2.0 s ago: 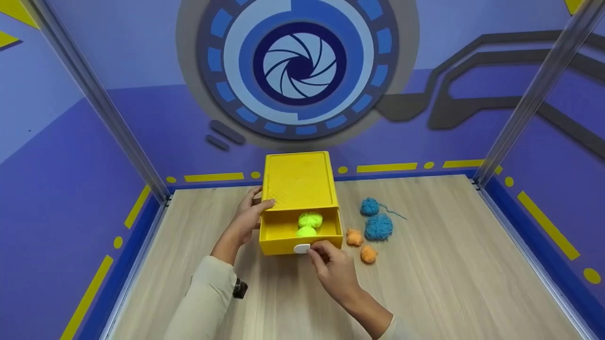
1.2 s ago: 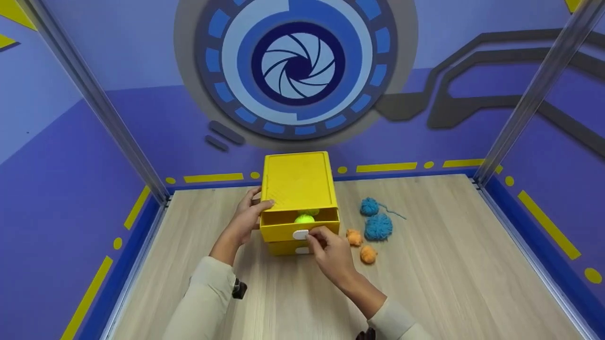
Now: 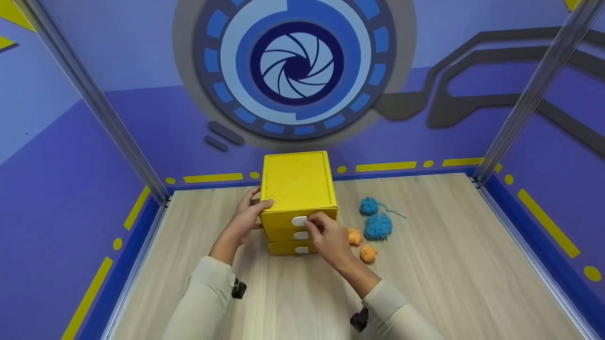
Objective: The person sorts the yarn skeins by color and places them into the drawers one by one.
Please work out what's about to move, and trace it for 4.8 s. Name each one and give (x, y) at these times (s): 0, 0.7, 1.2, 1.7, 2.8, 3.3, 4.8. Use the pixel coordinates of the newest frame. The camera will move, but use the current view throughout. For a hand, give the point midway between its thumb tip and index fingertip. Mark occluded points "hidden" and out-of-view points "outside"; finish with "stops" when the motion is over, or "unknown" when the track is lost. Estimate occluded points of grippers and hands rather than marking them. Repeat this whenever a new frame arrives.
right hand: (310, 225) (309, 225) (310, 226) (317, 234) (315, 243) (310, 240) (309, 240)

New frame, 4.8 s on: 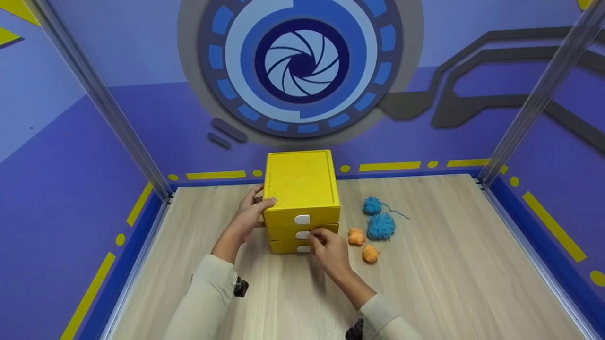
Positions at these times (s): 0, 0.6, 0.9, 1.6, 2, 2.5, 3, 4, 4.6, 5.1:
yellow middle drawer with white handle: (299, 234) (301, 240) (302, 241) (303, 253) stops
right hand: (312, 239) (313, 247) (312, 256) (314, 283) (317, 292) (318, 293) (332, 290) (378, 266) (377, 256) (373, 253)

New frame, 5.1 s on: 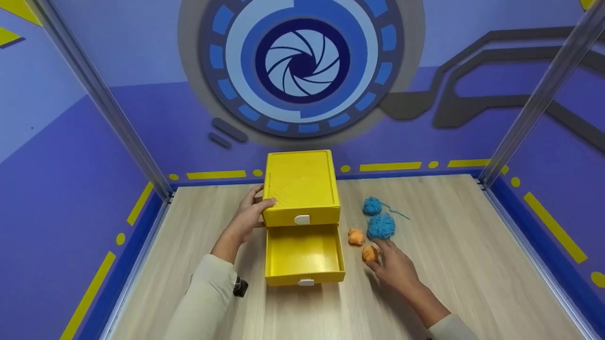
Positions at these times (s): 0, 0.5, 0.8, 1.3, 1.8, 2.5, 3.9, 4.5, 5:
small orange yarn ball: (370, 253) (369, 253) (369, 252) (369, 254) (371, 250) (367, 243) (325, 240) (303, 248) (297, 250)
right hand: (373, 253) (370, 252) (369, 254) (368, 255) (370, 251) (365, 246) (324, 244) (302, 252) (295, 253)

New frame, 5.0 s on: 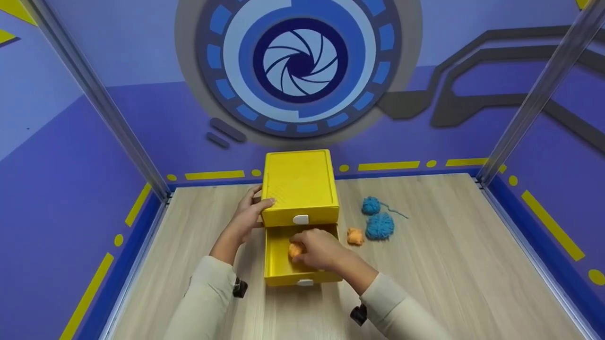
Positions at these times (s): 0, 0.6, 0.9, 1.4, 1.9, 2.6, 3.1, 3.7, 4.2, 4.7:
right hand: (295, 253) (296, 259) (296, 259) (298, 253) (322, 248) (362, 256) (366, 261) (368, 253) (362, 245) (355, 237)

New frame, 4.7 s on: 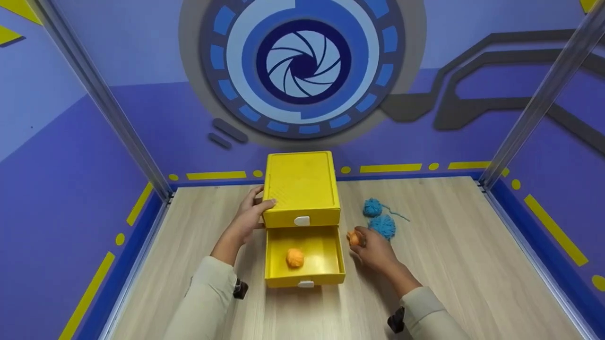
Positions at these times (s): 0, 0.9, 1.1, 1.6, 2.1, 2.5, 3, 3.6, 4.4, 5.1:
small orange yarn ball: (354, 238) (353, 237) (354, 237) (356, 238) (358, 235) (355, 238) (352, 242) (337, 242) (321, 245) (312, 249)
right hand: (356, 240) (355, 238) (355, 238) (357, 238) (359, 237) (357, 243) (354, 248) (340, 248) (322, 251) (315, 253)

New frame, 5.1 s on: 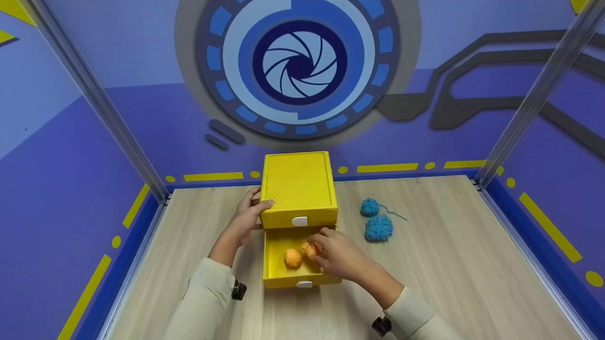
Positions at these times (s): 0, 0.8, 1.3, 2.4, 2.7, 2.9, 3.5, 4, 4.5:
right hand: (313, 253) (316, 258) (317, 257) (324, 254) (328, 258) (329, 261) (324, 277) (320, 285) (318, 289)

